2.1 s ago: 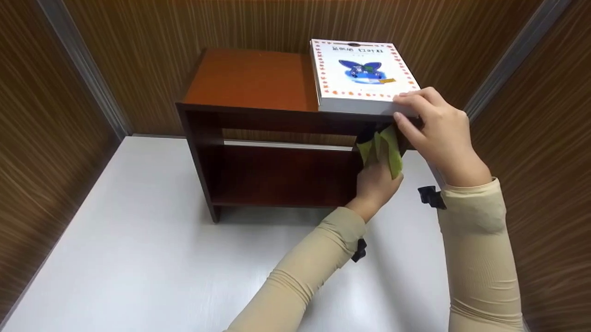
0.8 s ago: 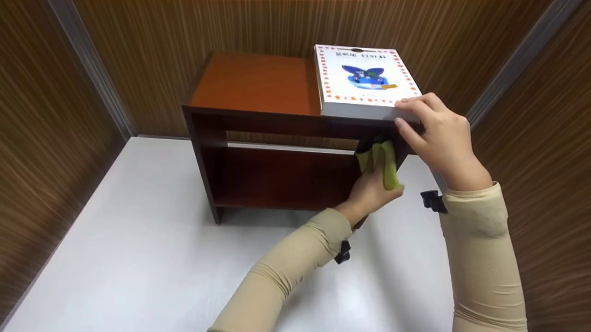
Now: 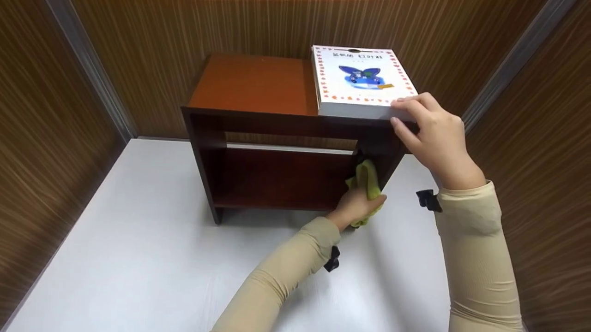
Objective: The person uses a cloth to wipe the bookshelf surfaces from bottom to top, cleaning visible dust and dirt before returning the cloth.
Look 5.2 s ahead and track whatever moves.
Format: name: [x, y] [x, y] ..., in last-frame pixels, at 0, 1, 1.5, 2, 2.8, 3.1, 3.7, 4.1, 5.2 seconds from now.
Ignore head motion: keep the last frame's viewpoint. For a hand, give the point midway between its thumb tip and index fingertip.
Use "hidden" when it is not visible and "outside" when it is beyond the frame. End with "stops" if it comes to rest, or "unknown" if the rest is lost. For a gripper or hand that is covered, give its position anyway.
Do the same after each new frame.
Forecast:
yellow-green cleaning cloth: [367, 187] [333, 168] [304, 183] [296, 187] [291, 180] [282, 181] [272, 189] [244, 154] [212, 177]
left hand: [385, 194] [334, 171] [319, 179] unknown
right hand: [398, 110] [398, 110] [398, 111] [390, 114] [286, 183] [283, 196] [273, 188] [250, 139] [223, 151]

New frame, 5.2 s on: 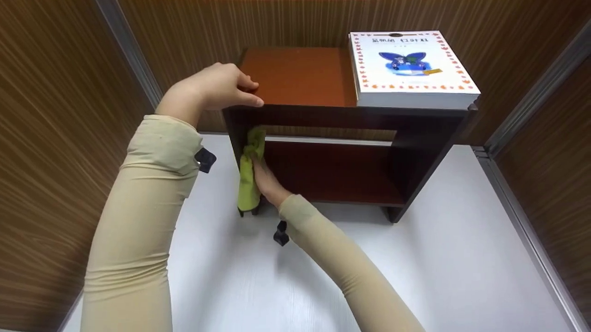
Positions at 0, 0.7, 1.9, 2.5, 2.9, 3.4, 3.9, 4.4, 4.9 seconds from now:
yellow-green cleaning cloth: [249, 171] [252, 175] [253, 170] [241, 146] [246, 150] [254, 166] [243, 151] [246, 144] [257, 160]
right hand: [259, 145] [260, 153] [263, 146] [250, 114] [257, 115] [264, 142] [253, 125] [252, 111] [263, 131]

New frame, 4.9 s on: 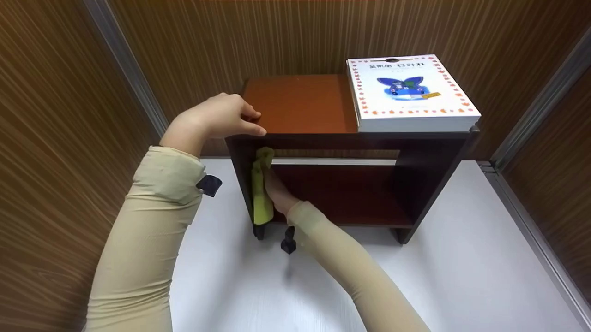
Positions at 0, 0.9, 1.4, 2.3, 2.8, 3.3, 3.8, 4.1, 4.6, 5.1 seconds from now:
yellow-green cleaning cloth: [261, 186] [245, 173] [256, 169] [254, 202] [241, 179] [244, 181] [255, 200] [250, 204] [237, 181] [233, 179]
right hand: [267, 157] [252, 137] [261, 128] [259, 173] [252, 149] [258, 142] [267, 168] [263, 170] [244, 152] [240, 150]

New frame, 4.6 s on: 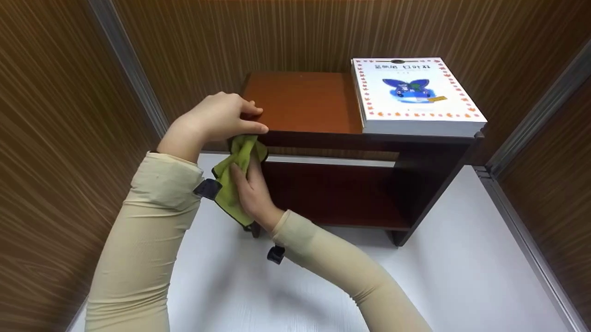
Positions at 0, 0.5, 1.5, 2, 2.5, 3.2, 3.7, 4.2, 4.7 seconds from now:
yellow-green cleaning cloth: [235, 179] [232, 177] [255, 179] [236, 197] [231, 180] [234, 175] [244, 171] [256, 185] [247, 205]
right hand: [244, 149] [240, 147] [264, 141] [253, 165] [246, 143] [250, 133] [257, 122] [267, 154] [261, 174]

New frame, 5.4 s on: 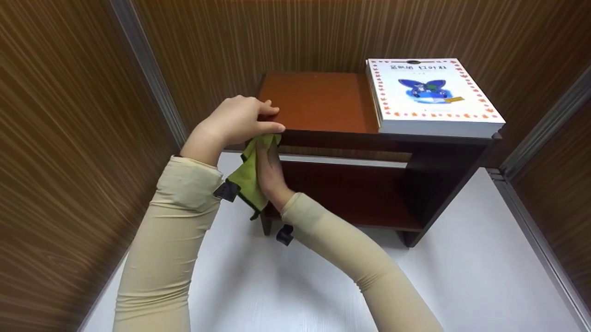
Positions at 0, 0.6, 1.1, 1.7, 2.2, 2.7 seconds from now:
yellow-green cleaning cloth: [250, 173] [265, 193] [267, 203] [260, 196] [283, 211] [325, 187]
right hand: [266, 133] [277, 157] [280, 175] [266, 188] [285, 203] [317, 179]

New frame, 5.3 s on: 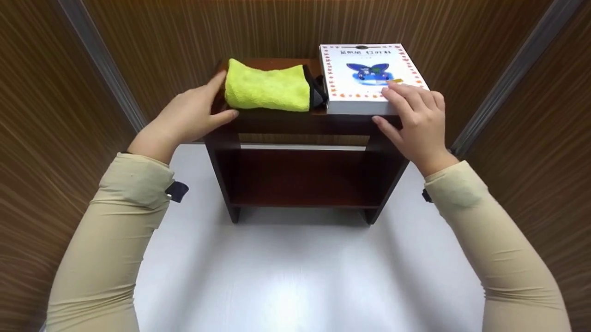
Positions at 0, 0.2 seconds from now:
left hand: [238, 89] [245, 74]

